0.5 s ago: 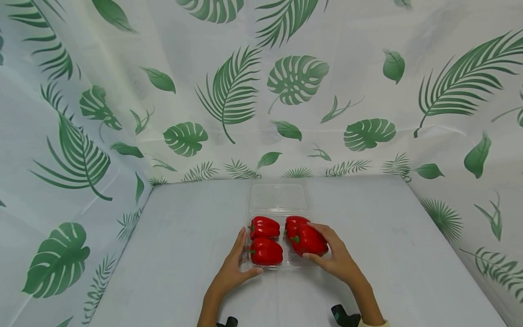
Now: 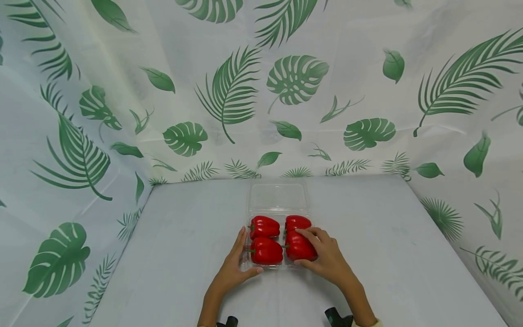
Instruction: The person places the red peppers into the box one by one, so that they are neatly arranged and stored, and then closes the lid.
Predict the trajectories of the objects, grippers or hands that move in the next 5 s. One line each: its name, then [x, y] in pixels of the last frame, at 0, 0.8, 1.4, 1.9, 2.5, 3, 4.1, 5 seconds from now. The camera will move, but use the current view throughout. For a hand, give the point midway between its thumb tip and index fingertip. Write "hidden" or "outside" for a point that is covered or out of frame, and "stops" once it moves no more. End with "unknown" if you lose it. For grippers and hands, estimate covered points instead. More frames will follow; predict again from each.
right hand: [305, 246] [306, 248] [306, 249] [304, 249] [303, 249] [315, 235] [320, 199] [324, 203]

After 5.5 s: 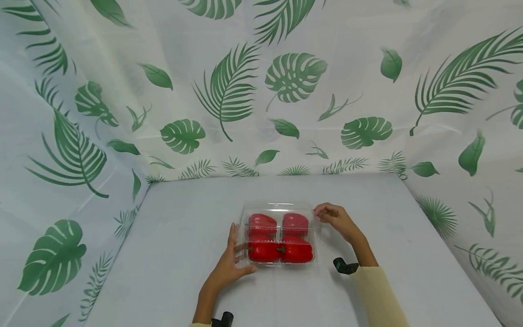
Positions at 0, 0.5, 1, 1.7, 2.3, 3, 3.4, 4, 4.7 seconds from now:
right hand: [324, 213] [323, 221] [322, 227] [330, 255] [327, 265] [331, 239] [314, 230] stops

